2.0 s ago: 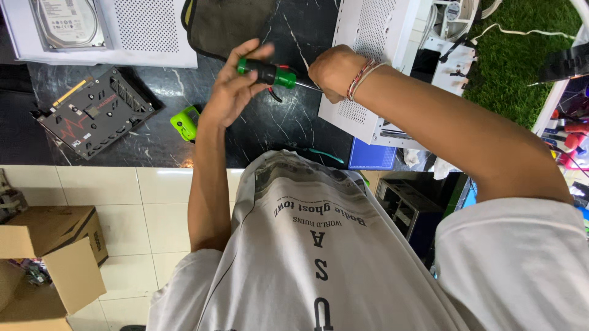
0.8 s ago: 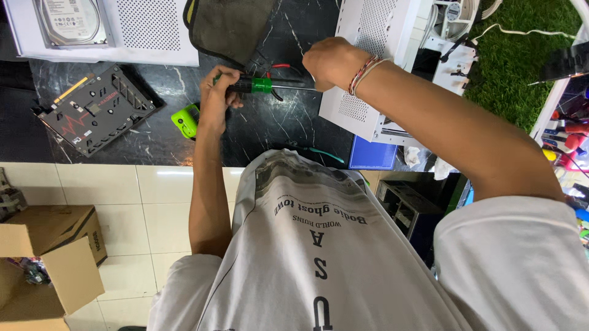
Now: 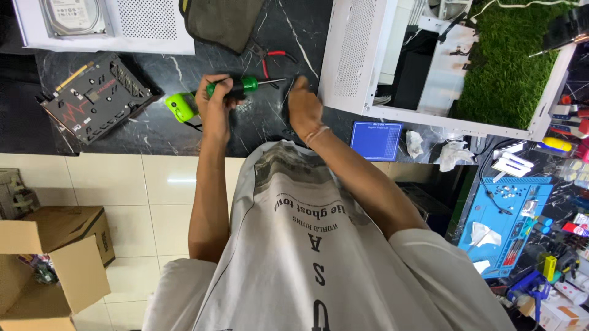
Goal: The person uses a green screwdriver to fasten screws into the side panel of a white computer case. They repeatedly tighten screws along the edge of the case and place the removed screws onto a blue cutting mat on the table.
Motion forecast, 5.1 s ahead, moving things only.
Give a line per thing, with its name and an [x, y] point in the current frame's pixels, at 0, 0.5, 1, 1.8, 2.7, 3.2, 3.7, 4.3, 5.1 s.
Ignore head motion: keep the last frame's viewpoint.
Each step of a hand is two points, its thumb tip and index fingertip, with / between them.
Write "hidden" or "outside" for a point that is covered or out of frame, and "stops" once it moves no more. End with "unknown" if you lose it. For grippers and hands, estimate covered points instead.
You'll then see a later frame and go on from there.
green and black screwdriver: [246, 85] [245, 96] [230, 75] [218, 22] outside outside outside [295, 5] [387, 191]
left hand: [230, 79]/[229, 77] [228, 92]/[227, 89] [206, 75]/[203, 71] [178, 27]/[178, 23] outside outside outside outside [375, 191]/[372, 185]
right hand: [299, 97]/[307, 85] [300, 87]/[310, 85] [307, 67]/[305, 76] outside outside outside outside outside [382, 155]/[370, 165]

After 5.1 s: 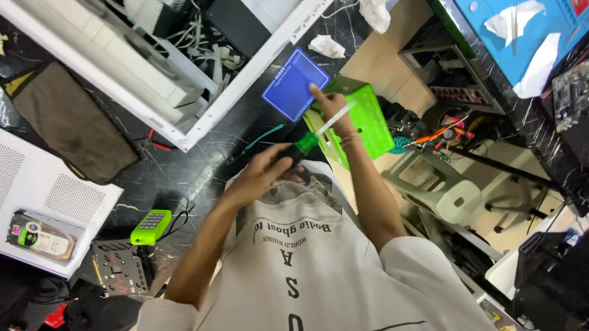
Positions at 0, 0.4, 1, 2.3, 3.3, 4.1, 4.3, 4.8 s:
green and black screwdriver: [307, 143] [279, 128] [210, 205] [160, 215] [140, 204] [48, 145] [47, 144] [41, 145]
small blue cutting mat: [295, 85] [309, 87] [232, 157] [160, 158] [128, 177] stops
left hand: [290, 161]/[296, 148] [263, 144]/[271, 133] [206, 221]/[212, 205] [164, 223]/[169, 214] [151, 212]/[151, 209] [69, 158]/[41, 159] [66, 158]/[35, 156] [58, 157]/[25, 157]
right hand: [310, 87]/[316, 102] [314, 87]/[318, 96] [229, 148]/[239, 152] [150, 151]/[146, 138] [113, 187]/[77, 181] [50, 68]/[63, 63] [68, 67]/[79, 64] [67, 69]/[79, 64]

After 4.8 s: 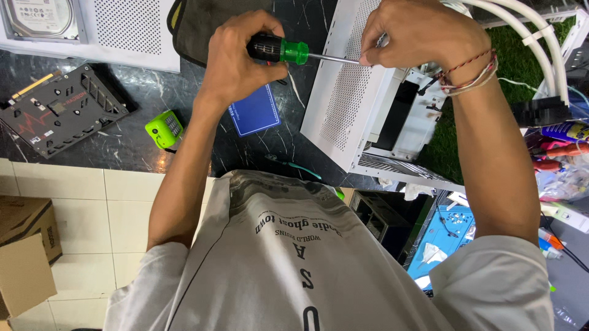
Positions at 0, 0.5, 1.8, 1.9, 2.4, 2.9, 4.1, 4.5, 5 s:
green and black screwdriver: [294, 52] [297, 50] [297, 43] [298, 42] [298, 36] [297, 35] [293, 43] [296, 34] [272, 37]
left hand: [281, 65]/[278, 41] [298, 59]/[280, 39] [258, 6]/[268, 20] outside/[265, 36] [271, 11]/[264, 16] [266, 35]/[272, 5] [270, 5]/[264, 31] [273, 3]/outside [236, 10]/[236, 35]
right hand: [368, 57]/[368, 59] [367, 61]/[367, 62] [351, 63]/[357, 60] [345, 73]/[355, 59] [346, 62]/[355, 60] [346, 57]/[353, 58] [346, 72]/[359, 61] [358, 61]/[361, 56] [374, 73]/[373, 62]

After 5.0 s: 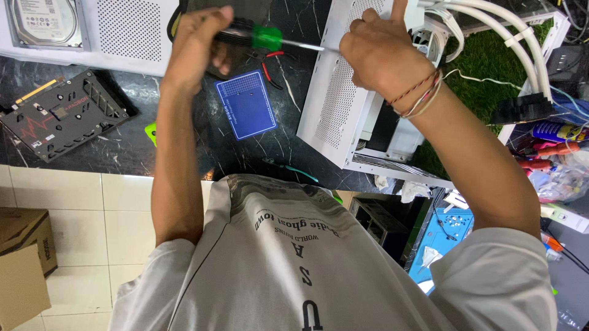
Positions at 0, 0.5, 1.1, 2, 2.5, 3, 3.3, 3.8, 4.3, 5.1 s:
green and black screwdriver: [267, 38] [254, 58] [244, 68] [185, 119] [205, 79] outside outside outside stops
left hand: [233, 12]/[233, 36] [220, 36]/[217, 57] [209, 49]/[201, 73] [166, 115]/[164, 122] [172, 70]/[176, 83] outside outside outside outside outside
right hand: [365, 74]/[364, 63] [368, 63]/[354, 65] [366, 70]/[350, 79] [252, 74]/[252, 83] unknown

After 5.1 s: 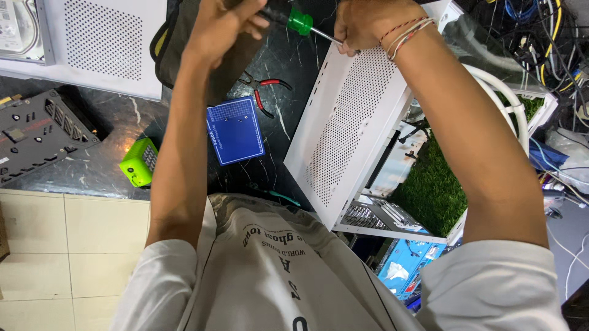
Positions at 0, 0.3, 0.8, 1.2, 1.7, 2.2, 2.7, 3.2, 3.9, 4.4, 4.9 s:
green and black screwdriver: [298, 21] [299, 23] [296, 26] [300, 16] [297, 17] [293, 35] [276, 24] [274, 39] [268, 41] stops
left hand: [260, 3]/outside outside/[263, 9] outside/[260, 18] outside/[269, 4] [268, 24]/[269, 17] [276, 18]/[273, 22] outside/[244, 45] [242, 6]/[228, 57] [238, 9]/[233, 58] [237, 10]/[238, 61] [236, 12]/[234, 63]
right hand: [348, 53]/[349, 51] [341, 56]/[345, 48] [330, 53]/[339, 52] [348, 52]/[343, 50] [342, 44]/[332, 43] [357, 57]/[354, 28] [355, 57]/[350, 27] [352, 60]/[347, 33] [351, 51]/[341, 34] [348, 47]/[342, 45] [348, 54]/[336, 48]

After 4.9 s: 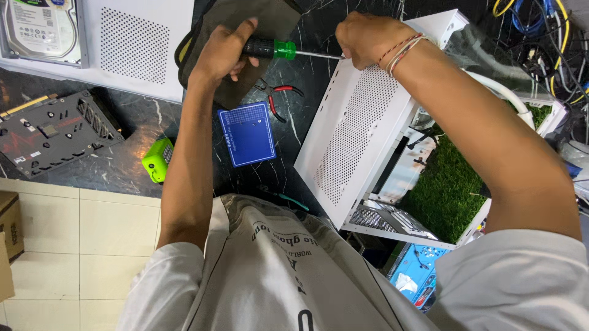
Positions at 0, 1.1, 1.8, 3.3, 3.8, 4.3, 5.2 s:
green and black screwdriver: [283, 50] [190, 139] [331, 33] [339, 29] [335, 36] [338, 27] [334, 29]
left hand: [257, 22]/[253, 68] [161, 117]/[122, 153] [288, 1]/[268, 22] [311, 11]/[296, 18] [292, 5]/[285, 31] outside/[294, 21] [287, 17]/[274, 23]
right hand: [359, 62]/[348, 57] [257, 104]/[244, 113] [407, 41]/[396, 39] [401, 56]/[395, 54] [389, 67]/[394, 59] [397, 54]/[391, 57] [376, 58]/[389, 52]

